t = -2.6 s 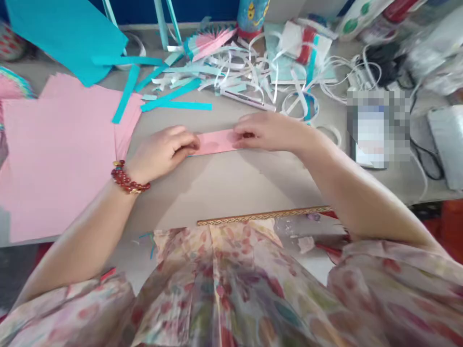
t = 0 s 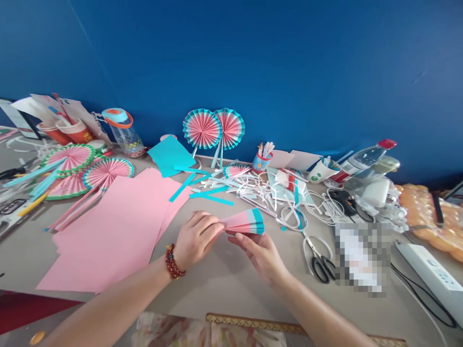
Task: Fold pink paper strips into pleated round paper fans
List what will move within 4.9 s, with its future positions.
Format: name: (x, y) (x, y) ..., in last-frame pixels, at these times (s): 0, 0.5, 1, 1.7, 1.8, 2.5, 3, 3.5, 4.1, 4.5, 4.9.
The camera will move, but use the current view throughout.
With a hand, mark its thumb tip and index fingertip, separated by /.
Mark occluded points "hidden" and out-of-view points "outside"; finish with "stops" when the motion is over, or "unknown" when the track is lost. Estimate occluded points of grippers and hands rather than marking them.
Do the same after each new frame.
pink pleated paper strip with teal ends: (230, 225) (232, 231) (232, 230) (233, 231) (232, 230) (221, 231) (221, 230) (221, 230) (221, 230) (228, 230) (229, 229)
left hand: (217, 230)/(226, 228) (222, 232)/(228, 232) (218, 235)/(220, 241) (220, 232)/(221, 235) (220, 230)/(221, 234) (218, 228)/(220, 230) stops
right hand: (237, 233)/(231, 224) (242, 238)/(234, 233) (243, 240)/(240, 239) (253, 236)/(254, 240) (252, 236)/(254, 239) (228, 229)/(230, 232) (228, 228)/(229, 230) (229, 228)/(230, 231) (228, 228)/(232, 231) (240, 228)/(244, 231) (240, 226)/(245, 231)

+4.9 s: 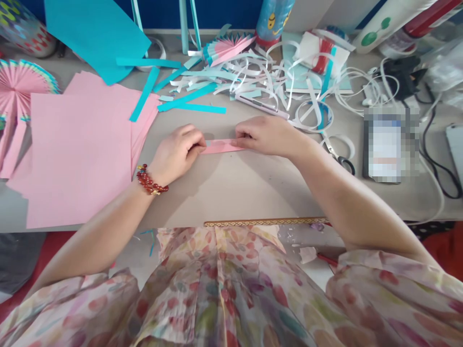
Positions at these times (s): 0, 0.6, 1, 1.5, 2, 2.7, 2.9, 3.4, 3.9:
pink pleated paper strip with teal ends: (220, 146) (220, 146) (220, 146) (229, 143) (233, 145) (233, 146) (234, 143) (228, 144) (225, 144)
left hand: (202, 146)/(205, 151) (202, 146)/(204, 150) (201, 146)/(204, 150) (217, 158)/(229, 153) (220, 157)/(229, 153) (219, 158)/(230, 151) (217, 157)/(230, 151) (211, 158)/(224, 155) (198, 146)/(217, 142)
right hand: (235, 139)/(243, 144) (235, 142)/(241, 143) (235, 142)/(240, 143) (236, 143)/(239, 142) (260, 139)/(266, 146) (255, 143)/(259, 142) (256, 142)/(259, 141) (265, 158)/(248, 149) (258, 167)/(247, 149)

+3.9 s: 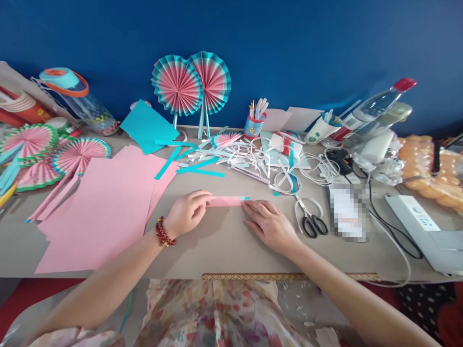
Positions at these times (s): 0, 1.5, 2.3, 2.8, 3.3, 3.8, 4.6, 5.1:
pink pleated paper strip with teal ends: (224, 201) (223, 203) (223, 198) (224, 207) (226, 215) (219, 214) (216, 208) (213, 210)
left hand: (204, 203)/(218, 200) (209, 251)/(210, 211) (204, 202)/(216, 197) (210, 210)/(214, 212) (207, 221)/(211, 222) (209, 218)/(211, 219) (210, 204)/(207, 206) (210, 207)/(207, 209)
right hand: (249, 221)/(240, 206) (231, 206)/(230, 206) (231, 219)/(231, 224) (238, 209)/(233, 207) (245, 222)/(238, 218) (229, 220)/(223, 218) (224, 206)/(227, 208) (217, 209)/(224, 207)

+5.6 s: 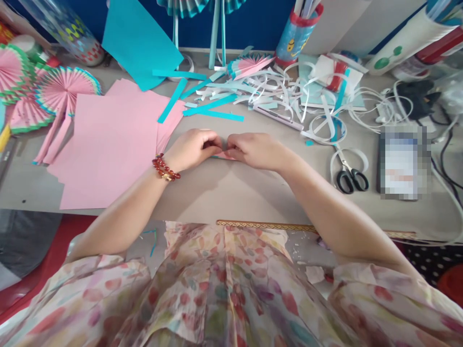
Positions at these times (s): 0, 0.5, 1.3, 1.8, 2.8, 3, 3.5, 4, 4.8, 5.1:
pink pleated paper strip with teal ends: (224, 154) (222, 154) (223, 157) (221, 157) (221, 158) (221, 157) (231, 158) (233, 159) (233, 160) (242, 156)
left hand: (221, 149)/(220, 152) (223, 149)/(221, 150) (221, 156)/(218, 157) (219, 156)/(218, 155) (218, 157)/(216, 157) (216, 156)/(216, 157) (215, 156)/(216, 158) (217, 156)/(216, 157) (226, 159)/(225, 156) (238, 162)/(241, 160)
right hand: (228, 151)/(230, 152) (228, 150)/(230, 152) (227, 154)/(232, 156) (226, 155)/(228, 157) (223, 155)/(226, 157) (223, 156)/(228, 157) (244, 154)/(248, 157) (249, 155)/(252, 160) stops

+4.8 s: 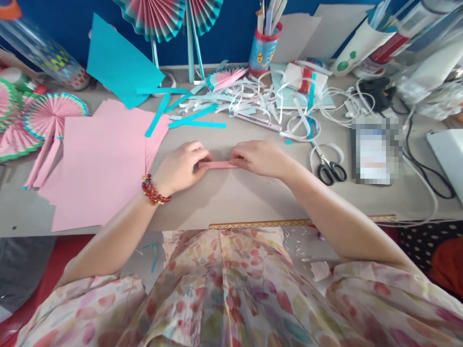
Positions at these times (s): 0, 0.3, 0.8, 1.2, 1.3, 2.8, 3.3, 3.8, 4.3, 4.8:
pink pleated paper strip with teal ends: (219, 165) (227, 160) (225, 158) (227, 149) (228, 146) (218, 169) (221, 162) (219, 170) (213, 184) (222, 163)
left hand: (212, 164)/(212, 162) (224, 166)/(227, 164) (220, 162)/(225, 158) (231, 148)/(223, 167) (231, 148)/(223, 167) (227, 144)/(235, 164) (232, 147)/(233, 169) (235, 152)/(234, 174) (235, 155)/(228, 176) (234, 150)/(233, 171)
right hand: (234, 160)/(237, 163) (232, 158)/(238, 162) (244, 157)/(235, 155) (236, 151)/(236, 136) (237, 145)/(239, 134) (240, 140)/(237, 143) (240, 138)/(236, 138) (237, 142)/(242, 150) (233, 147)/(236, 158) (235, 145)/(234, 144)

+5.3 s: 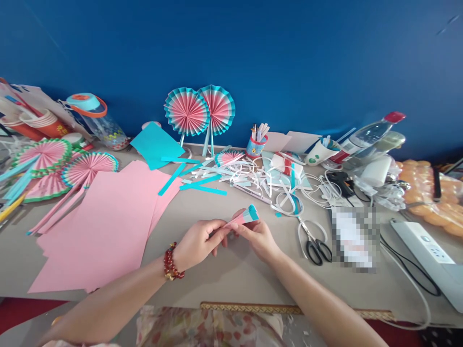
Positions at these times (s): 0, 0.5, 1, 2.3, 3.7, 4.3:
pink pleated paper strip with teal ends: (228, 227) (230, 224) (229, 225) (232, 222) (235, 216) (236, 216)
left hand: (230, 228)/(232, 239) (230, 227)/(233, 233) (229, 226)/(232, 237) (225, 227)/(229, 230) (223, 221)/(223, 231) (224, 220)/(223, 231)
right hand: (234, 223)/(233, 226) (236, 220)/(233, 225) (235, 221)/(233, 226) (241, 218)/(241, 225) (256, 205)/(253, 208) (262, 203)/(256, 207)

